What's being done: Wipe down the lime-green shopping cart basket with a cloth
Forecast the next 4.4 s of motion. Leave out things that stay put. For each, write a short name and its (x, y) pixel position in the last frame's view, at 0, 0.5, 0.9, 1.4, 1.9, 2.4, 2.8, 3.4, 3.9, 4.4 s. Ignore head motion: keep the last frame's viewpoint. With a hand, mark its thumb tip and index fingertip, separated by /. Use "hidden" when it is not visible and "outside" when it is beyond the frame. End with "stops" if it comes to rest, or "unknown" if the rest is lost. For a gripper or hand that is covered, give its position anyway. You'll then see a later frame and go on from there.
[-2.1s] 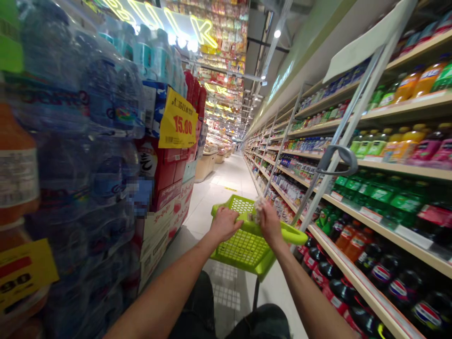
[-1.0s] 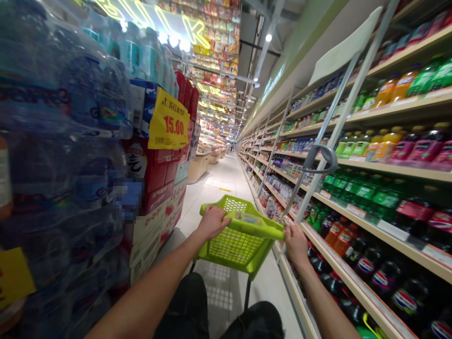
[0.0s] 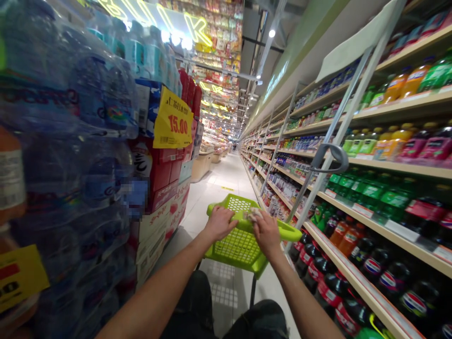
crumpled whitish cloth: (252, 216) (251, 215) (247, 216) (263, 219) (256, 219) (255, 219) (245, 225) (242, 224) (241, 228) (266, 228)
left hand: (238, 221)/(235, 218) (238, 219)/(237, 217) (238, 219)/(237, 216) (238, 220)/(237, 218) (240, 212)/(240, 208) (252, 224)/(254, 219) (245, 214)/(242, 203) (244, 214)/(242, 208) (244, 217)/(243, 210) (268, 216)/(268, 207)
right hand: (257, 223)/(252, 217) (258, 226)/(253, 217) (252, 226)/(246, 217) (270, 210)/(268, 198) (258, 226)/(258, 215) (273, 226)/(274, 213) (268, 227)/(268, 215) unknown

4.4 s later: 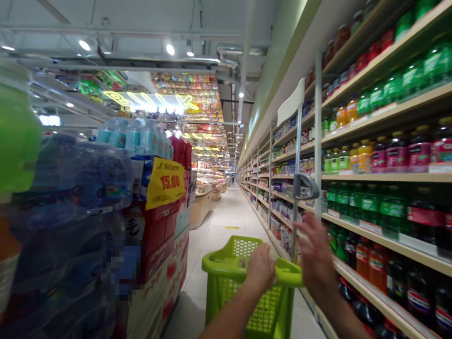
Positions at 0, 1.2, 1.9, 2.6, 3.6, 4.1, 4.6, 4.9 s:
lime-green shopping cart: (249, 285) (249, 282) (248, 281) (238, 277) (233, 267) (235, 271) (239, 277) (242, 276)
crumpled whitish cloth: (272, 277) (243, 263) (228, 265) (231, 266) (246, 261) (268, 270) (269, 276) (266, 271)
left hand: (271, 260)/(269, 249) (244, 254)/(247, 249) (229, 252)/(228, 260) (230, 253)/(233, 261) (243, 251)/(247, 256) (264, 261)/(267, 262) (265, 262)/(267, 265) (261, 263)/(264, 261)
right hand: (284, 244)/(283, 235) (273, 266)/(270, 267) (278, 263)/(274, 265) (259, 257)/(254, 252) (261, 252)/(255, 250) (274, 258)/(269, 254) (292, 263)/(287, 259) (299, 262)/(294, 255)

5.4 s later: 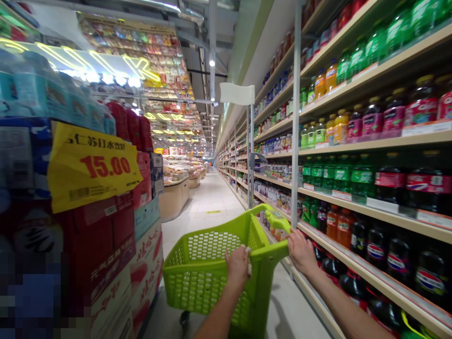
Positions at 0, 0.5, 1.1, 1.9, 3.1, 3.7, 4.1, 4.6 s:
lime-green shopping cart: (225, 269) (232, 273) (230, 278) (237, 281) (243, 272) (239, 271) (235, 271) (233, 270)
crumpled whitish cloth: (248, 264) (212, 280) (192, 279) (202, 277) (222, 264) (297, 224) (289, 230) (269, 247)
left hand: (246, 250)/(248, 249) (208, 273)/(211, 266) (190, 274)/(194, 269) (198, 278)/(204, 265) (218, 266)/(222, 255) (225, 279)/(226, 260) (221, 289)/(222, 266) (217, 295)/(219, 267)
right hand: (287, 239)/(283, 238) (271, 254)/(269, 252) (257, 265)/(256, 262) (262, 268)/(259, 261) (256, 272)/(251, 265) (298, 231)/(297, 222) (295, 239)/(287, 226) (274, 252)/(264, 244)

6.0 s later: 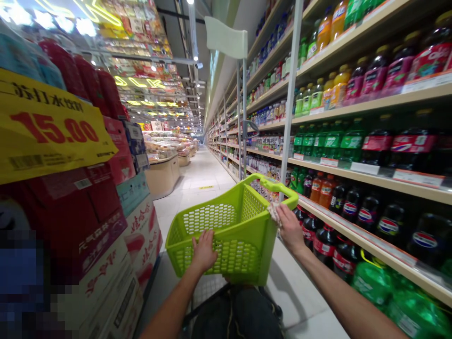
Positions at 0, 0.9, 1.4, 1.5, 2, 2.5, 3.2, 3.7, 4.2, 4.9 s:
crumpled whitish cloth: (275, 213) (248, 238) (238, 237) (238, 238) (243, 252) (240, 242) (267, 222) (254, 229) (231, 247) (162, 231)
left hand: (212, 254)/(214, 232) (224, 235)/(224, 235) (234, 236)/(233, 235) (233, 235)/(237, 230) (236, 255)/(234, 239) (240, 242)/(246, 238) (206, 251)/(208, 231) (200, 251)/(202, 230) (197, 255)/(199, 233) (151, 274)/(156, 252)
right hand: (283, 223)/(275, 209) (267, 233)/(264, 225) (244, 242)/(241, 227) (232, 256)/(234, 231) (254, 236)/(250, 228) (236, 259)/(237, 233) (271, 233)/(261, 223) (259, 238)/(249, 232) (234, 253)/(223, 248) (164, 252)/(157, 248)

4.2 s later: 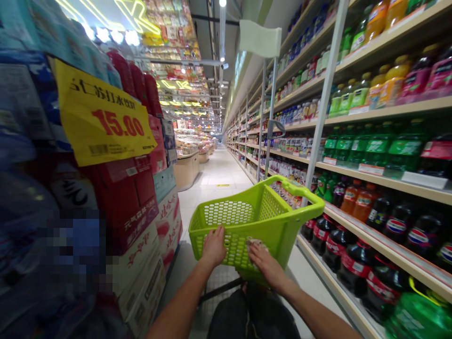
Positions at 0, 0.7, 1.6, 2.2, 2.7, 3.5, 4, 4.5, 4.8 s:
lime-green shopping cart: (247, 232) (250, 230) (249, 224) (249, 224) (249, 223) (249, 227) stops
crumpled whitish cloth: (253, 246) (189, 220) (227, 219) (253, 234) (261, 232) (296, 207) (309, 204) (298, 204) (318, 200)
left hand: (220, 247)/(222, 227) (178, 258)/(182, 239) (211, 238)/(219, 223) (228, 241)/(234, 223) (227, 244)/(234, 224) (229, 247)/(237, 225) unknown
right hand: (256, 252)/(245, 245) (191, 239)/(185, 235) (229, 240)/(222, 234) (254, 249)/(247, 243) (265, 247)/(257, 241) (302, 224)/(291, 213) (313, 202)/(307, 202) (303, 211)/(296, 202) (319, 202)/(313, 193)

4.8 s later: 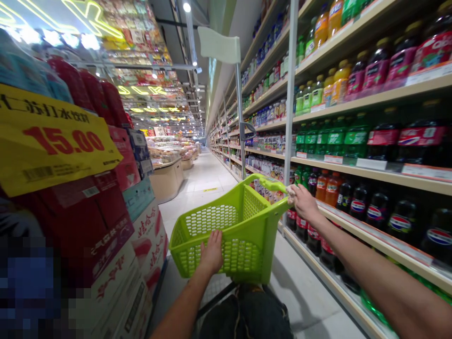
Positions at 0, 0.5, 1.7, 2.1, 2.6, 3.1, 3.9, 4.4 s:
crumpled whitish cloth: (291, 195) (276, 196) (258, 210) (270, 202) (245, 215) (214, 234) (189, 253) (218, 233)
left hand: (214, 257)/(220, 232) (214, 256)/(221, 232) (215, 261)/(221, 234) (213, 260)/(219, 234) (205, 258)/(210, 234) (184, 261)/(192, 240) (168, 264)/(173, 242) (194, 256)/(202, 235)
right hand: (292, 197)/(286, 189) (275, 200)/(270, 196) (264, 217)/(254, 211) (273, 208)/(265, 202) (251, 226)/(241, 219) (221, 242)/(212, 239) (197, 263)/(186, 263) (225, 246)/(215, 243)

